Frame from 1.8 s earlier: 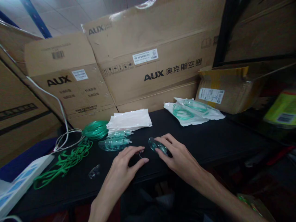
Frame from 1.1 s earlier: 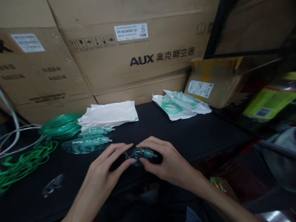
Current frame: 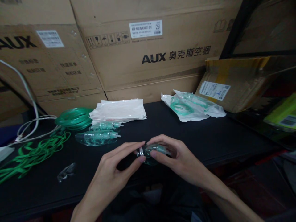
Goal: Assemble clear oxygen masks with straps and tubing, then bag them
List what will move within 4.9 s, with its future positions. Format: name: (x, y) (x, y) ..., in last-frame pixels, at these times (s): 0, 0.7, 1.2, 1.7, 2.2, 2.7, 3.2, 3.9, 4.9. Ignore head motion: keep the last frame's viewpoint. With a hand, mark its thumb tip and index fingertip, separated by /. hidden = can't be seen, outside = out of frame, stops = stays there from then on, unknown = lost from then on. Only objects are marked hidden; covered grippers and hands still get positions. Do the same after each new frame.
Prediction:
clear green oxygen mask: (152, 152) (150, 153) (151, 151) (152, 152) (152, 153) (150, 151) (149, 146) (146, 147) (146, 147)
small metal nose clip: (141, 152) (141, 153) (140, 148) (141, 145) (143, 145) (139, 144) (138, 141) (139, 143) (141, 145)
left hand: (142, 158)/(146, 145) (138, 153)/(144, 147) (142, 149)/(139, 162) (142, 148)/(141, 159) (144, 149)/(145, 159) (139, 146)/(139, 157) (139, 142)/(134, 138) (139, 143)/(139, 140) (141, 149)/(142, 142)
right hand: (150, 154)/(147, 147) (152, 158)/(145, 150) (148, 160)/(146, 150) (147, 157)/(147, 155) (149, 156)/(147, 154) (146, 162)/(147, 138) (145, 151)/(147, 139) (144, 149)/(144, 145) (144, 148)/(139, 146)

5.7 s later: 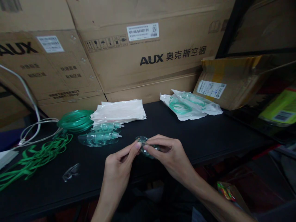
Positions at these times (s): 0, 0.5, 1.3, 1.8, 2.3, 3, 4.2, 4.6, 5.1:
clear green oxygen mask: (146, 147) (146, 149) (151, 151) (144, 147) (143, 144) (141, 150) (139, 154) (138, 158) (139, 154)
left hand: (140, 145)/(142, 143) (140, 145)/(141, 142) (144, 147)/(146, 149) (133, 142)/(132, 136) (136, 150)/(135, 151) (137, 152)/(138, 154) (136, 154)/(138, 154) (134, 152)/(138, 150) (137, 154)/(139, 151)
right hand: (144, 147)/(140, 146) (144, 149)/(140, 149) (150, 145)/(148, 149) (151, 140)/(144, 138) (141, 154)/(144, 134) (148, 153)/(142, 149) (146, 155)/(139, 149) (146, 158)/(138, 154) (149, 153)/(142, 147)

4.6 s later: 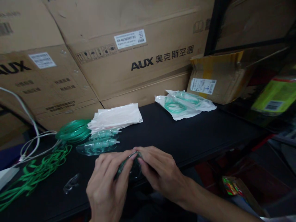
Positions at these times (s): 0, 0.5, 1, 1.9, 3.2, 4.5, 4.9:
clear green oxygen mask: (133, 163) (135, 160) (134, 160) (136, 156) (136, 160) (134, 162) (137, 155)
left hand: (130, 158)/(134, 155) (133, 160)/(134, 156) (133, 160)/(135, 157) (129, 158)/(132, 154) (133, 163)/(136, 158) (124, 164)/(133, 158) (125, 158)/(126, 151)
right hand: (142, 163)/(133, 159) (145, 157)/(137, 152) (145, 158)/(138, 154) (144, 157)/(134, 148) (141, 161)/(137, 162) (138, 170)/(135, 156) (136, 164)/(132, 149)

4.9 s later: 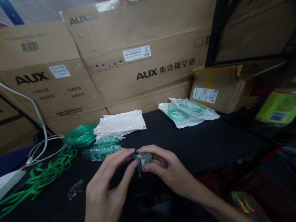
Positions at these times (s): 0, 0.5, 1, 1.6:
clear green oxygen mask: (142, 162) (143, 155) (144, 158) (137, 168)
left hand: (130, 165)/(132, 157) (141, 168)/(143, 166) (142, 169)/(145, 165) (128, 166)/(133, 164)
right hand: (141, 170)/(137, 155) (143, 161)/(139, 146) (143, 162)/(136, 153) (145, 188)/(135, 158)

